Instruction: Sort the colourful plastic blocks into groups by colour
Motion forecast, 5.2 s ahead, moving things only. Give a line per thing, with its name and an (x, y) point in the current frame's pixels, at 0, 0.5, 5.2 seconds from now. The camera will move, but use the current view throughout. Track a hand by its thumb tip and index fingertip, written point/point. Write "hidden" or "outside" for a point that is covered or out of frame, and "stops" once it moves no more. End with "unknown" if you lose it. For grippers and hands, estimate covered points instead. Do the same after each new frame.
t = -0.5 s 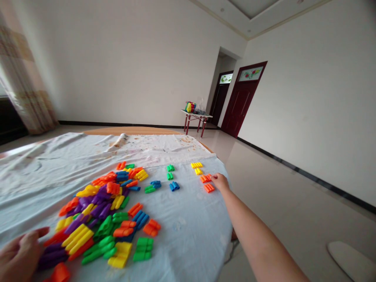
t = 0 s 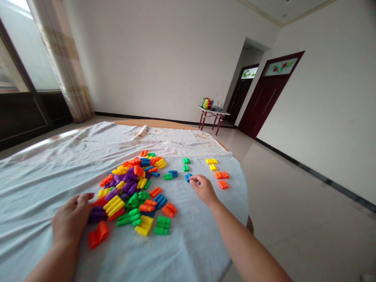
blue three-prong block: (160, 201) (161, 199) (192, 189)
right hand: (192, 181)/(190, 180) (162, 202)/(163, 198) (168, 180)/(162, 176)

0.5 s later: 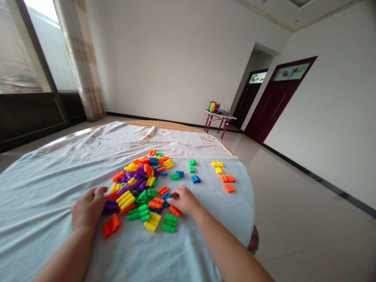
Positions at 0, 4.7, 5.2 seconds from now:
small green block: (175, 177) (172, 177) (177, 185)
blue three-prong block: (167, 197) (199, 190) (199, 190)
right hand: (169, 200)/(170, 196) (175, 179)/(169, 176) (178, 188)/(176, 182)

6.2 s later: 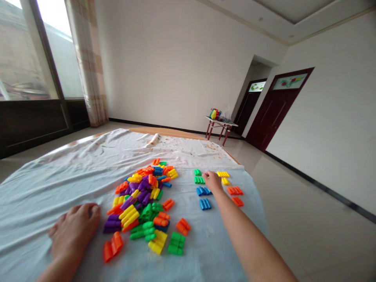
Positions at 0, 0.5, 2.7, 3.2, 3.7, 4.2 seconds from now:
orange two-prong block: (183, 226) (183, 226) (234, 183) (234, 186) stops
right hand: (204, 175)/(203, 177) (176, 225)/(175, 213) (235, 189)/(229, 179) unknown

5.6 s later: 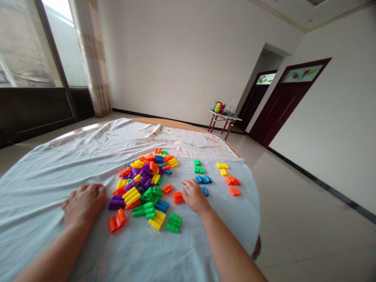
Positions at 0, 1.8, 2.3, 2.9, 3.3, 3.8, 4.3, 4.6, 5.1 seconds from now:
orange two-prong block: (179, 197) (236, 181) stops
purple three-prong block: hidden hidden hidden hidden (169, 185) (170, 188) (167, 190) (182, 205) (204, 201)
left hand: (103, 185)/(104, 187) (103, 185)/(102, 188) (105, 184)/(106, 187) (151, 167)/(154, 170) (168, 180)/(171, 181) (114, 173)/(121, 175) (105, 186)/(114, 187) stops
right hand: (182, 191)/(178, 183) (239, 176)/(234, 173) (188, 200)/(178, 196) (187, 201)/(177, 198) (188, 201)/(179, 196) (186, 197)/(177, 191) (172, 195)/(169, 189) (181, 211)/(181, 202) (200, 208)/(202, 195)

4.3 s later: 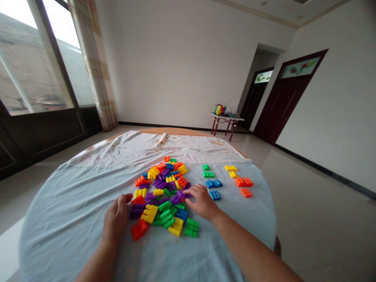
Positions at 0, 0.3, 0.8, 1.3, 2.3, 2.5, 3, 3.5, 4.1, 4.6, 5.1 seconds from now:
purple three-prong block: (181, 196) (196, 208) (217, 204) (224, 211) (222, 207) stops
long purple block: (137, 211) (137, 211) (137, 211) (137, 211) (137, 211) (137, 211) (137, 211) (137, 211) (137, 211) (132, 219) (133, 222)
long yellow three-prong block: (149, 213) (149, 213) (149, 213) (149, 213) (149, 213) (149, 213) (149, 213) (158, 204) hidden hidden hidden
left hand: (124, 196)/(132, 197) (125, 195)/(133, 197) (126, 196)/(133, 197) (125, 197)/(132, 198) (125, 196)/(132, 197) (125, 196)/(132, 198) (122, 196)/(131, 198) (121, 196)/(131, 199) (124, 196)/(133, 202) (124, 196)/(133, 202) (112, 198)/(125, 201)
right hand: (187, 200)/(182, 194) (196, 215)/(195, 206) (214, 211)/(215, 198) (220, 217)/(223, 202) (219, 212)/(220, 201) (219, 212)/(220, 201) (185, 211)/(181, 203) (170, 216)/(167, 203) (156, 220)/(154, 207) (137, 221)/(137, 218) (140, 223)/(138, 218)

